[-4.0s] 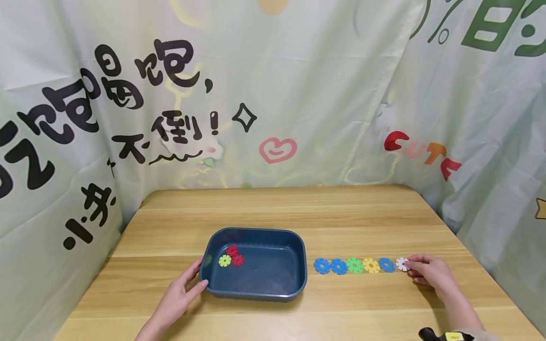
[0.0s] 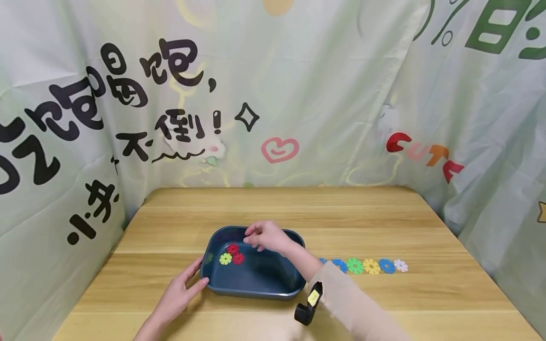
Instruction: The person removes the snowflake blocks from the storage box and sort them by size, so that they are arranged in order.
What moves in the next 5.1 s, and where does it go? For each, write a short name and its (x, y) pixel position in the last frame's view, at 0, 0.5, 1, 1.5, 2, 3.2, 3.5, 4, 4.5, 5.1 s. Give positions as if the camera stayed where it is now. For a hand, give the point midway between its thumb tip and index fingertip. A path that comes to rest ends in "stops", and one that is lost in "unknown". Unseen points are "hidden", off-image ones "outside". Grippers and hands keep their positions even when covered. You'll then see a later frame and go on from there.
red snowflake block: (238, 259) (238, 259) (238, 258) (238, 260) (237, 261) (237, 252) (247, 244) (274, 236) (314, 233) (364, 235)
right hand: (248, 239) (239, 247) (241, 258) (242, 264) (242, 263) (242, 250) (252, 243) (280, 236) (321, 234) (372, 236)

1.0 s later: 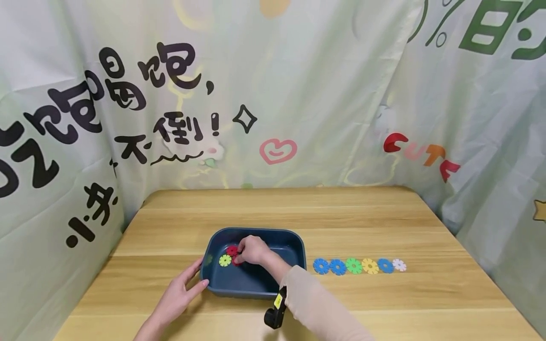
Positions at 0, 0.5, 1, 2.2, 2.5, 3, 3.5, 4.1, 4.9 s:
red snowflake block: (237, 260) (237, 262) (236, 263) (236, 253) (246, 245) (272, 237) (312, 233) (362, 235) (411, 252)
right hand: (240, 259) (241, 265) (241, 264) (241, 251) (251, 244) (279, 236) (319, 234) (370, 236) (417, 251)

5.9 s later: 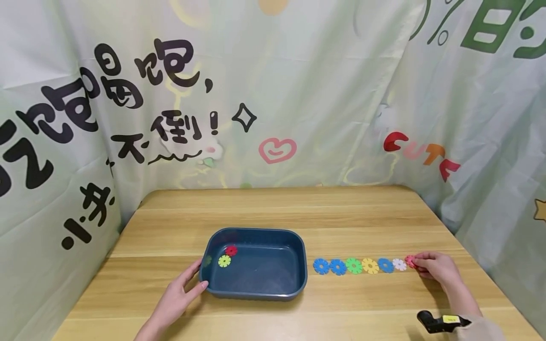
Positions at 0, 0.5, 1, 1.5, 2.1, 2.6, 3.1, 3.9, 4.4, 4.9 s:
red snowflake block: (231, 251) (231, 251) (231, 251) (231, 251) (231, 251) (231, 251) (231, 251) (231, 251) (231, 255) (234, 262)

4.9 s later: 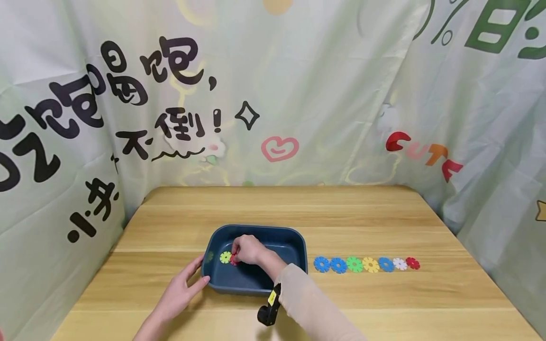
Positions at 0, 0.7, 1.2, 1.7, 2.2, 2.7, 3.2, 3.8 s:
red snowflake block: (235, 259) (236, 259) (241, 256) (251, 245) (274, 235) (317, 233) (362, 233) (407, 250)
right hand: (237, 260) (239, 262) (243, 254) (254, 242) (278, 234) (322, 232) (368, 233) (416, 248)

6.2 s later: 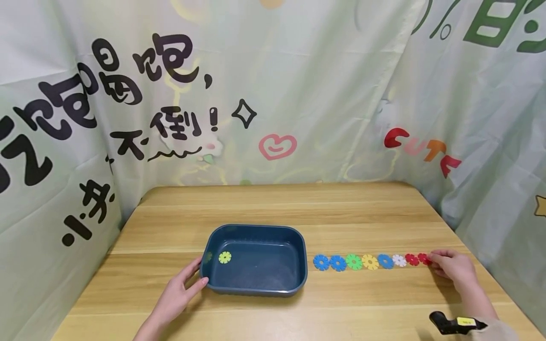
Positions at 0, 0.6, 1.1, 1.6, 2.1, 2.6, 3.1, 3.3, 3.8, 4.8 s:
right hand: (437, 256) (411, 236) (383, 219) (338, 212) (286, 219) (248, 235) (235, 243) (231, 248) (230, 257) (229, 260)

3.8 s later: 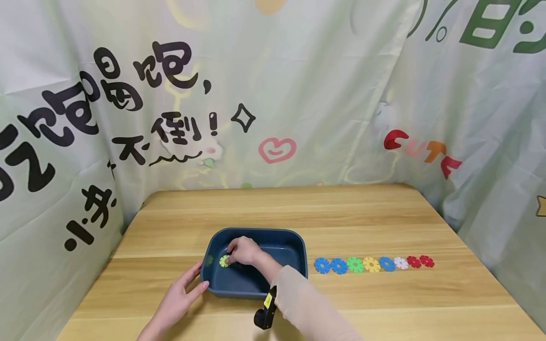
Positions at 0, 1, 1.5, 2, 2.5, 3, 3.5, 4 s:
yellow-green snowflake block: (225, 260) (226, 261) (228, 263) (228, 262) (230, 261) (230, 251) (240, 243) (267, 232)
right hand: (230, 260) (230, 263) (232, 265) (234, 262) (235, 261) (233, 253) (243, 243) (271, 232)

